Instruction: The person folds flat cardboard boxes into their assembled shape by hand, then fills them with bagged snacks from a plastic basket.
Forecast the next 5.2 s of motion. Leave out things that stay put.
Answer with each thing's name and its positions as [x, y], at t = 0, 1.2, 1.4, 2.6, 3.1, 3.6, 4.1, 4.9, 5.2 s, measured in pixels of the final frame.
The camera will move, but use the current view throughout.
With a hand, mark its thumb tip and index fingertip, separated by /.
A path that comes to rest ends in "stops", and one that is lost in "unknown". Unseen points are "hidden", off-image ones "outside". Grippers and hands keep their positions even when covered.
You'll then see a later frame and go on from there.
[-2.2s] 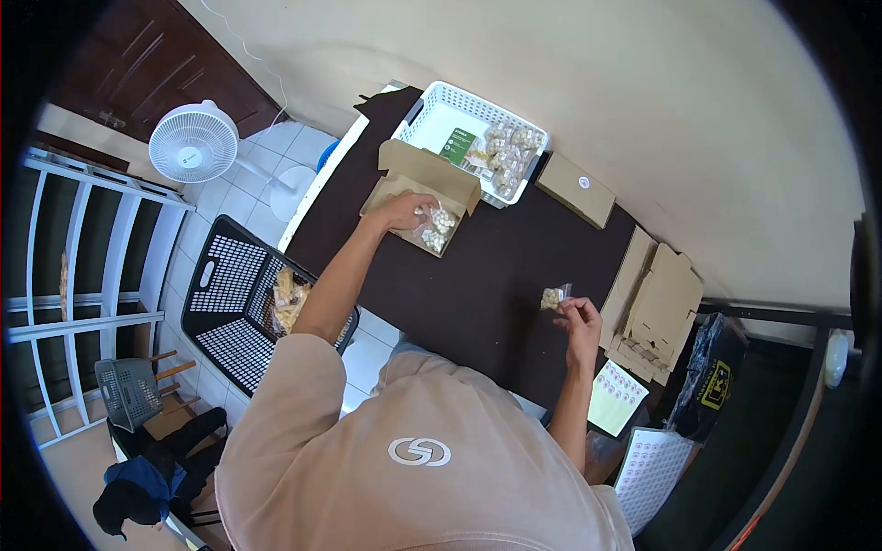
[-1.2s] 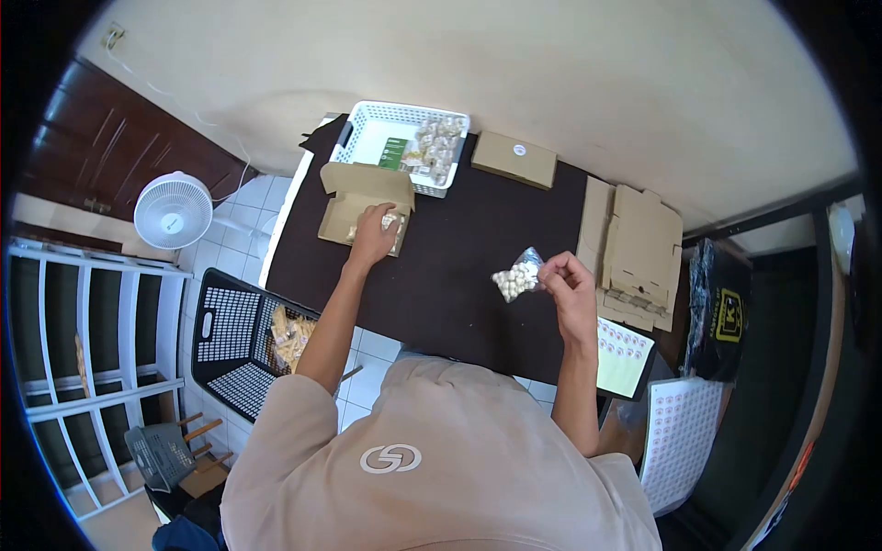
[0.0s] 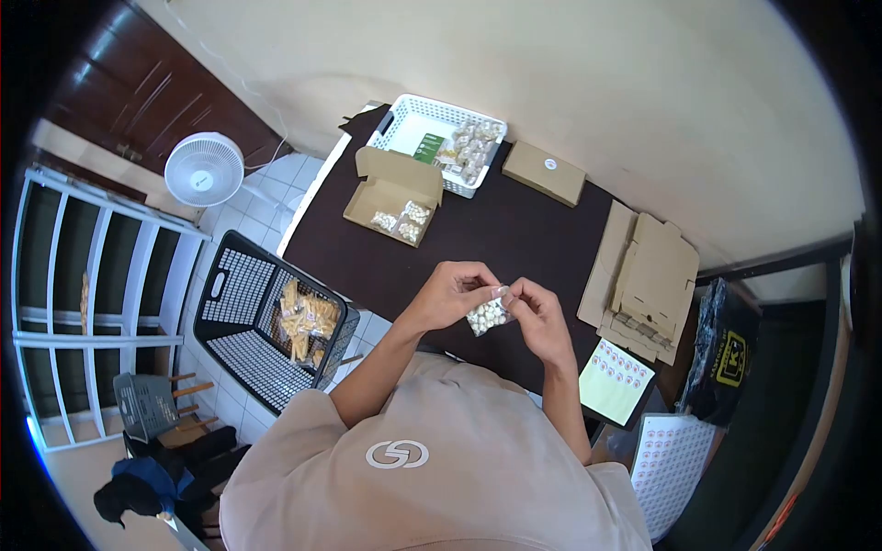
small clear bag of white snacks: [487, 314] [395, 204] [402, 209] [394, 205] stops
small clear bag of white snacks: hidden hidden hidden [460, 133] [483, 200] [485, 273] [464, 271] [369, 205] [369, 202]
left hand: [497, 291]/[499, 291] [404, 196]/[401, 194] [408, 201]/[405, 199] [357, 177]/[340, 192] [475, 187]/[476, 182] [494, 248]/[490, 248] [452, 243]/[449, 247] [365, 195]/[362, 193] [363, 200]/[361, 195]
right hand: [505, 296]/[504, 305] [515, 260]/[509, 265] [495, 233]/[494, 242] [473, 116]/[470, 121] [484, 194]/[478, 195] [496, 262]/[499, 269] [478, 287]/[485, 292] [498, 260]/[493, 266] [492, 207]/[496, 214]

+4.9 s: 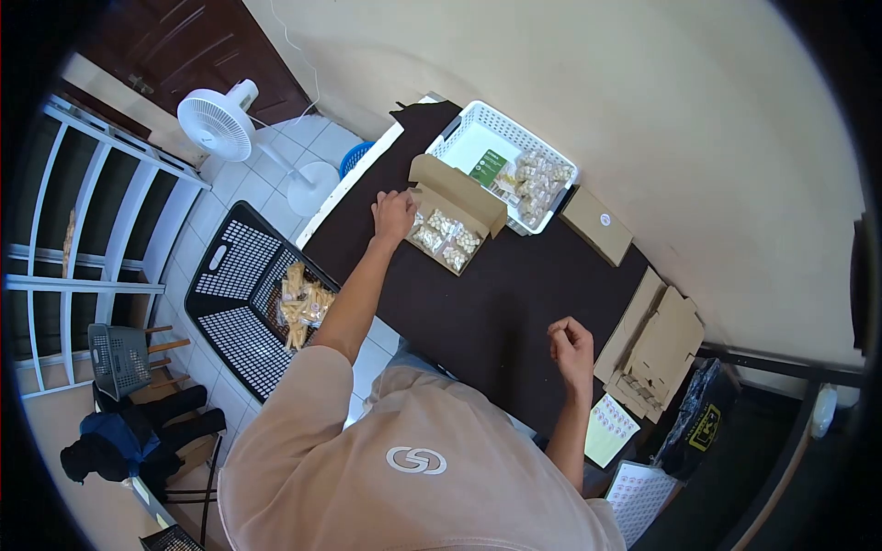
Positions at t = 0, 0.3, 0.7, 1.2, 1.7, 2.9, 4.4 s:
small clear bag of white snacks: hidden hidden [531, 218] [536, 218] [537, 294] [533, 348] hidden
left hand: [413, 206]/[410, 203] [412, 213]/[411, 206] [405, 230]/[404, 223] [396, 236]/[395, 230] [551, 288]/[557, 273] [546, 334]/[540, 340] [404, 233]/[416, 228]
right hand: [556, 329]/[551, 334] [558, 269]/[559, 277] [533, 205]/[544, 207] [550, 211]/[551, 213] [564, 293]/[584, 286] [552, 355]/[548, 366] [477, 228]/[477, 228]

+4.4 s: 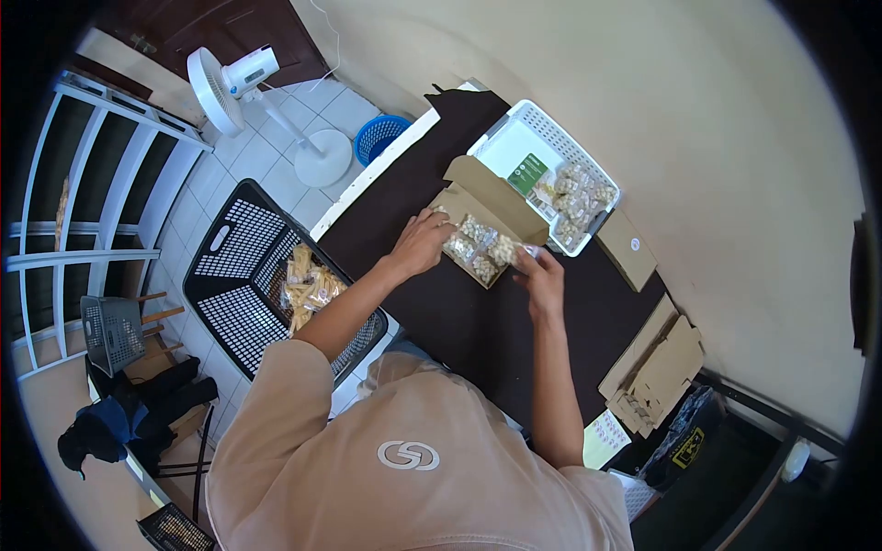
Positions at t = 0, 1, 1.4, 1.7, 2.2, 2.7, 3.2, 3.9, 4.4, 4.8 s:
small clear bag of white snacks: hidden hidden hidden [565, 214] [581, 244] [617, 378] [606, 402] [565, 404] [529, 390] [499, 329]
left hand: [436, 241]/[449, 236] [441, 253]/[445, 237] [458, 249]/[454, 244] [466, 293]/[447, 304] [466, 312]/[450, 324] [631, 383]/[633, 372] [629, 391]/[627, 397] [591, 399]/[582, 402] [552, 371]/[543, 376] [506, 311]/[505, 314]
right hand: [520, 250]/[518, 249] [480, 222]/[481, 209] [597, 231]/[599, 238] [572, 205]/[577, 210] [598, 243]/[601, 241] [640, 396]/[655, 385] [632, 408]/[645, 398] [586, 401]/[579, 407] [551, 388]/[547, 399] [536, 367]/[537, 373]

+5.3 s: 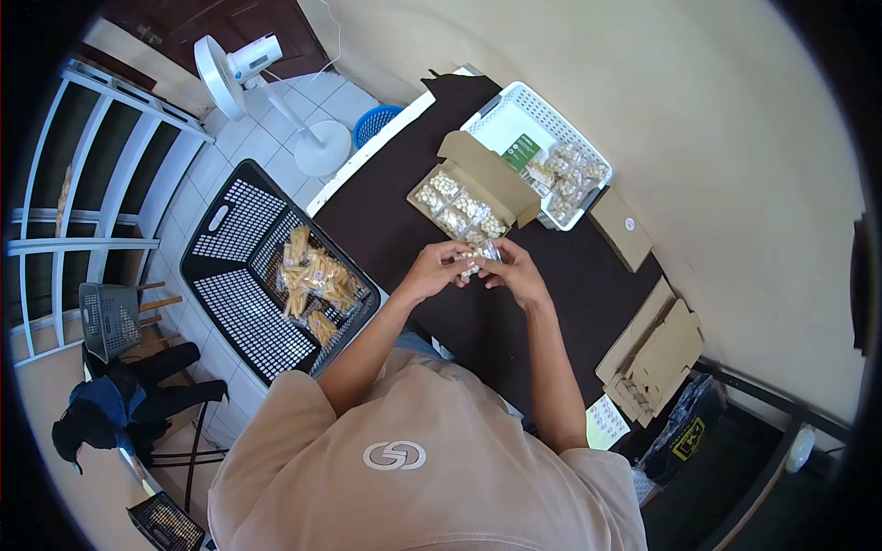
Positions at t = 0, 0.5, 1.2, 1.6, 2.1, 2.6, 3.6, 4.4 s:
small clear bag of white snacks: [475, 259] [474, 230] [466, 218] [472, 224] stops
small clear bag of white snacks: hidden hidden hidden hidden [563, 205] [565, 208] [576, 345] [550, 366]
left hand: [471, 260]/[473, 256] [449, 238]/[446, 227] [441, 213]/[441, 212] [436, 212]/[450, 191] [426, 223]/[428, 212] [444, 252]/[447, 242] [579, 342]/[580, 330] [564, 350]/[561, 352]
right hand: [483, 258]/[482, 248] [479, 229]/[479, 222] [475, 219]/[478, 219] [522, 201]/[525, 199] [566, 216]/[571, 211] [568, 217]/[569, 208] [598, 344]/[605, 320] [564, 354]/[561, 358]

